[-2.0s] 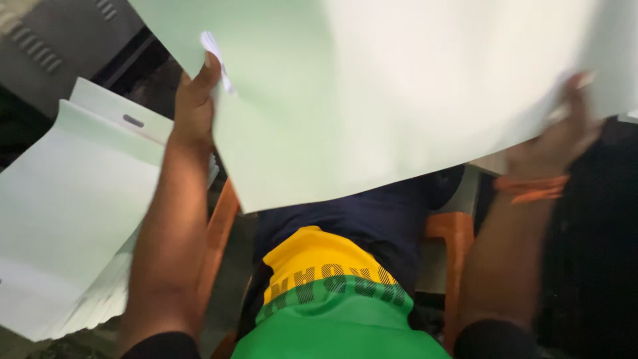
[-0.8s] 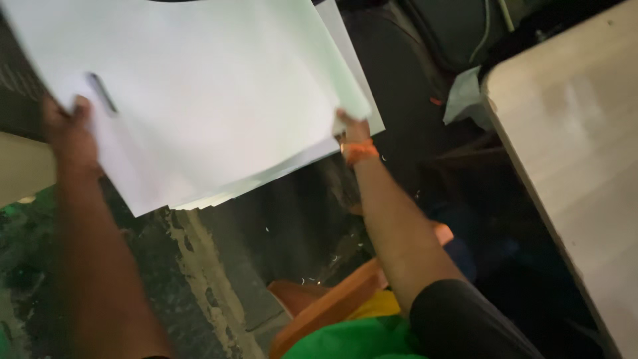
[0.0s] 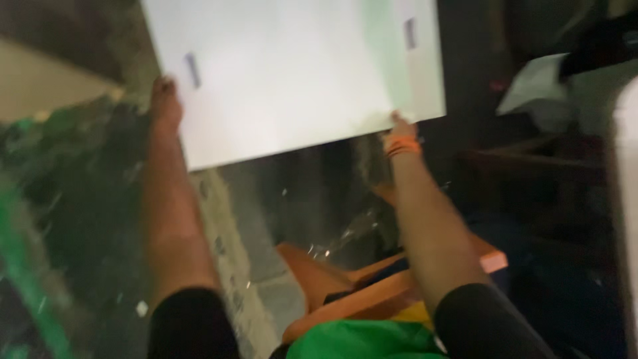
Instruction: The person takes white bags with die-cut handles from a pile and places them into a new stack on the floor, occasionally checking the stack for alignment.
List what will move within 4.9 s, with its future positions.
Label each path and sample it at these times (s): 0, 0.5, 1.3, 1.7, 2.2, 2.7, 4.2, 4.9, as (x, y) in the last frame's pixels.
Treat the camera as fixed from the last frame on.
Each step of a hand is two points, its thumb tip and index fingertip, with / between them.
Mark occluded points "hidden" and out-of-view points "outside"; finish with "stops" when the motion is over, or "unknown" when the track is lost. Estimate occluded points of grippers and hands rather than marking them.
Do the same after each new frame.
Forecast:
bundle of white die-cut handle bags: (284, 55) (316, 62) (301, 41) outside stops
left hand: (171, 74)/(172, 77) (190, 36)/(191, 36) (190, 62)/(182, 59) (243, 24)/(217, 9) outside outside outside (534, 140)/(541, 83)
right hand: (396, 105)/(390, 108) (428, 105)/(421, 106) (449, 134)/(465, 121) outside outside outside outside outside

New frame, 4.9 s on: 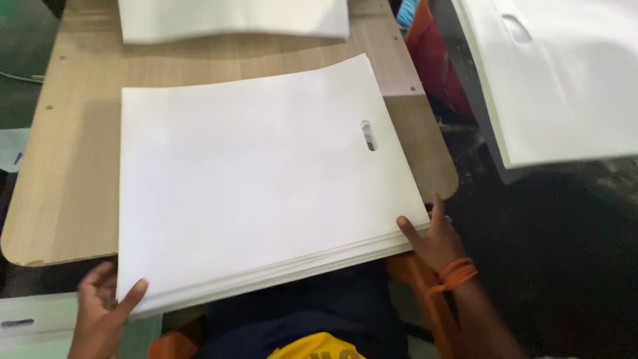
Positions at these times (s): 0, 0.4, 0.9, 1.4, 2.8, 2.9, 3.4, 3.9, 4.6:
bundle of white die-cut handle bags: (259, 179) (264, 174) (113, 50) (143, 87) (243, 68) (229, 82) (254, 190) (257, 190) outside
left hand: (139, 277)/(96, 261) (152, 163)/(144, 159) outside outside (53, 200)/(35, 175) (26, 211)/outside (131, 208)/(135, 200) (121, 234)/(135, 235) outside
right hand: (400, 217)/(434, 192) (370, 127)/(371, 121) (422, 10)/outside (444, 33)/outside (358, 160)/(375, 142) (364, 165)/(379, 143) (398, 196)/(397, 185) (400, 208)/(390, 197) (96, 247)/(102, 235)

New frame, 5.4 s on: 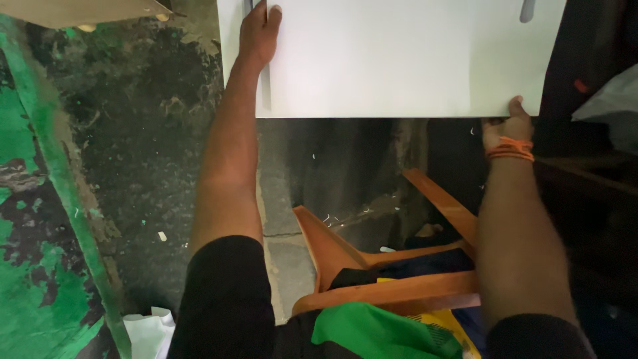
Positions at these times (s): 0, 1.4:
bundle of white die-cut handle bags: (404, 40) (351, 5)
left hand: (276, 7)/(272, 18) (372, 109)/(393, 51)
right hand: (518, 96)/(513, 96) (530, 257)/(522, 253)

